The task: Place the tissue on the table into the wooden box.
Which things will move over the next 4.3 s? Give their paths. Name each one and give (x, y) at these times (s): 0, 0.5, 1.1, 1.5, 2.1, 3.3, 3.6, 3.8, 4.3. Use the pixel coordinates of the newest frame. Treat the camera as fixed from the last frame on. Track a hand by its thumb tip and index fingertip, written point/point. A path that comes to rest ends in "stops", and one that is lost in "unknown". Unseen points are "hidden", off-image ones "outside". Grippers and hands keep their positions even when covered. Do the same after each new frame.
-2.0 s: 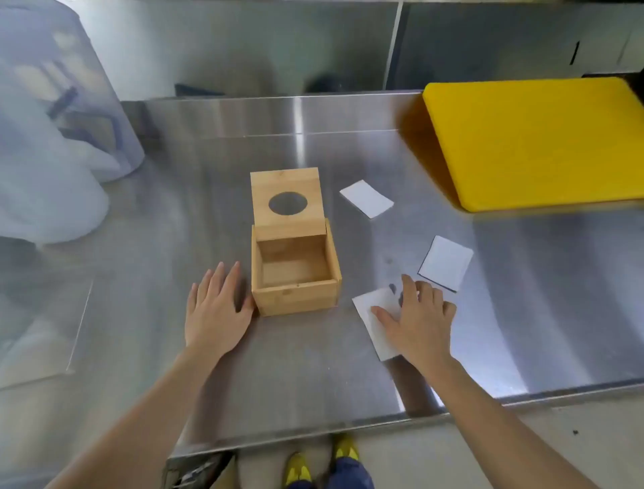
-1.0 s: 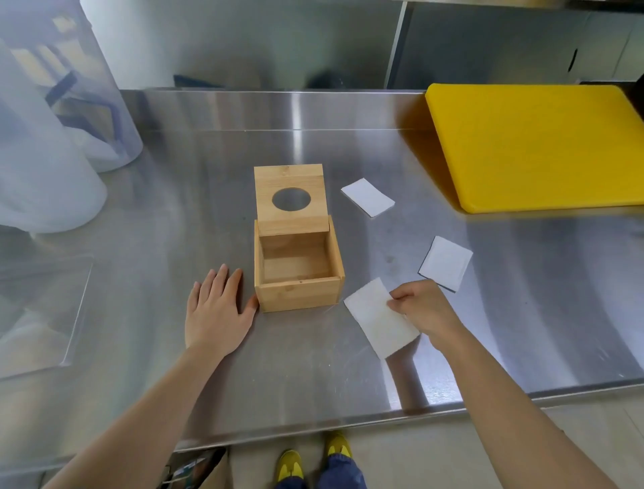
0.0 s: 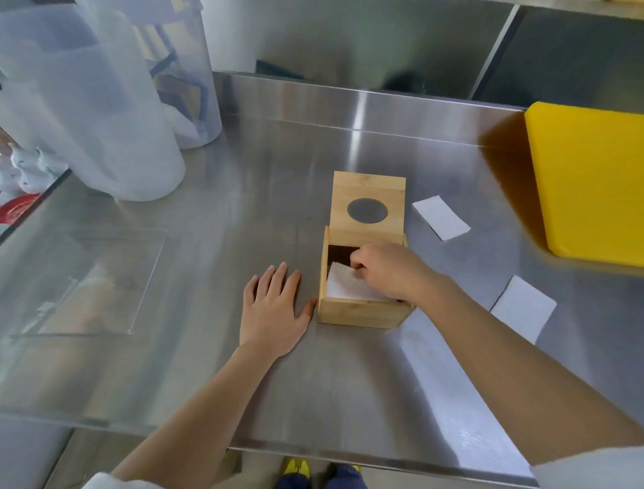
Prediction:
white folded tissue: (524, 309) (524, 309) (524, 309) (523, 304) (484, 276) (347, 277) (356, 280) stops
right hand: (358, 267)/(364, 278) (354, 260)/(353, 263) (496, 266)/(508, 264) (506, 300)/(555, 315) (498, 270)/(493, 266) (356, 254)/(354, 260) (365, 241)/(361, 245) (408, 217)/(403, 223) (439, 228)/(439, 219)

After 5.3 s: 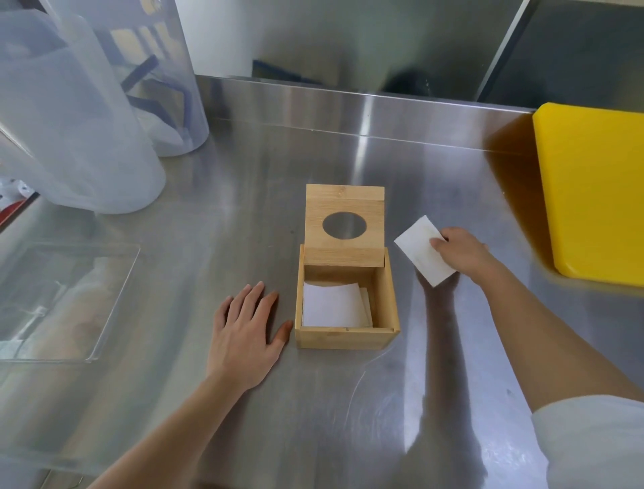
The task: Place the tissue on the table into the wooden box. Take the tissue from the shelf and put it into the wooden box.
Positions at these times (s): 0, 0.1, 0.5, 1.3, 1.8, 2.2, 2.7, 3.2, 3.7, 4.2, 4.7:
white folded tissue: (427, 251) (426, 254) (431, 267) (338, 314) (328, 304) (336, 303) stops
left hand: (288, 321)/(274, 293) (287, 321)/(274, 293) (286, 320)/(274, 293) (286, 320)/(274, 296) (288, 317)/(275, 291) (287, 318)/(275, 289) (291, 18)/(286, 20) outside outside outside outside
right hand: (435, 237)/(436, 247) (439, 237)/(442, 253) (430, 257)/(434, 262) (326, 292)/(328, 293) (329, 280)/(326, 271) (342, 253)/(341, 246) (375, 67)/(374, 70) outside outside outside outside

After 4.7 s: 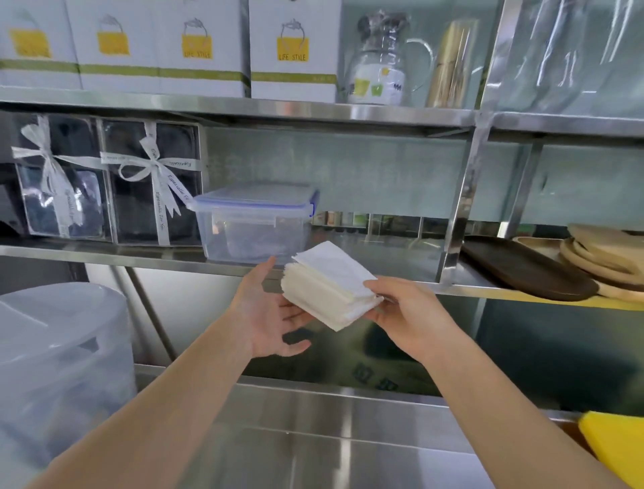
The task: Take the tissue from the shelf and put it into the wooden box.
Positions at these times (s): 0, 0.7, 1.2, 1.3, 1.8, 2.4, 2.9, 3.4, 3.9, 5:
stack of white tissues: (330, 285) outside hidden hidden hidden hidden hidden hidden hidden hidden
left hand: (281, 257)/(312, 293) (280, 475)/(278, 484) outside outside unknown
right hand: (363, 285)/(357, 280) (436, 468)/(397, 445) unknown

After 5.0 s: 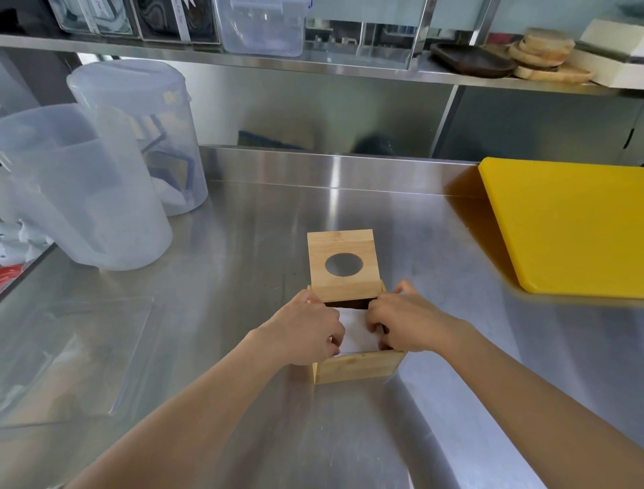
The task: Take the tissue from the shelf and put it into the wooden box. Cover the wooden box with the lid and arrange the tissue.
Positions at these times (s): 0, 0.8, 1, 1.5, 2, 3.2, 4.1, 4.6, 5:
wooden box lid with oval hole: (344, 264) (346, 265) (350, 267) (356, 313) (353, 328) stops
left hand: (340, 335)/(338, 344) (315, 283)/(322, 275) (315, 285)/(319, 280) (303, 300)/(319, 298) (341, 334)/(322, 291) (356, 336)/(338, 290) stops
right hand: (380, 334)/(381, 337) (370, 278)/(373, 270) (375, 281)/(379, 272) (396, 299)/(383, 305) (367, 326)/(364, 292) (362, 324)/(350, 327) (350, 317)/(344, 321) (343, 328)/(344, 325) (351, 320)/(348, 326)

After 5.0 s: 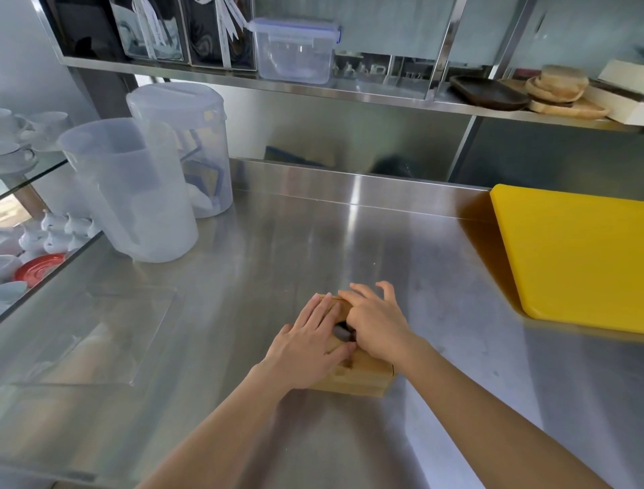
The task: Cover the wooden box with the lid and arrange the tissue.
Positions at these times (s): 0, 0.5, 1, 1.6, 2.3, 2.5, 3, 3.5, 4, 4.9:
stack of white tissues: (342, 332) (344, 333) (352, 336) (359, 337) (358, 338) (358, 340) (359, 332) stops
left hand: (354, 340)/(341, 297) (358, 344)/(342, 303) (346, 337)/(341, 334) (346, 330)/(341, 331) (336, 335)/(335, 339) (339, 334)/(335, 338) (338, 317)/(336, 323) (341, 324)/(335, 325) (338, 318)/(334, 320) (335, 310)/(336, 316)
right hand: (351, 324)/(348, 329) (355, 324)/(356, 334) (354, 333)/(362, 335) (358, 335)/(371, 335) (350, 336)/(346, 333) (336, 355)/(338, 336) (358, 333)/(363, 335) (359, 325)/(357, 328) (357, 314)/(352, 314) (359, 322)/(362, 322)

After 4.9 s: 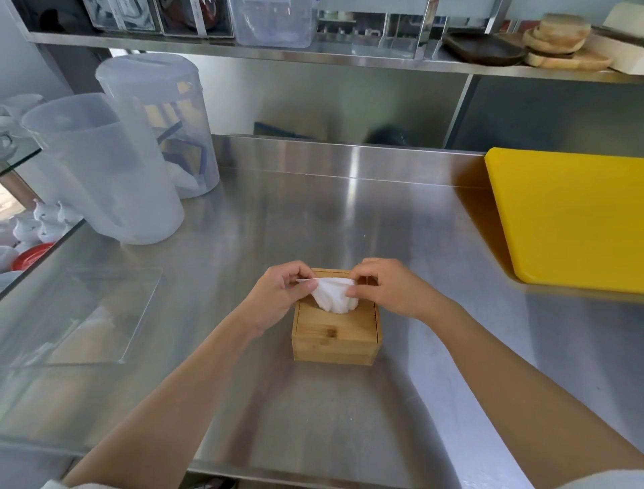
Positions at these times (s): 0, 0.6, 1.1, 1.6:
left hand: (318, 281)/(318, 287) (319, 280)/(318, 281) (312, 280)/(312, 285) (305, 278)/(306, 279)
right hand: (343, 292)/(347, 292) (353, 307)/(364, 295) (355, 290)/(357, 291) (363, 277)/(357, 260)

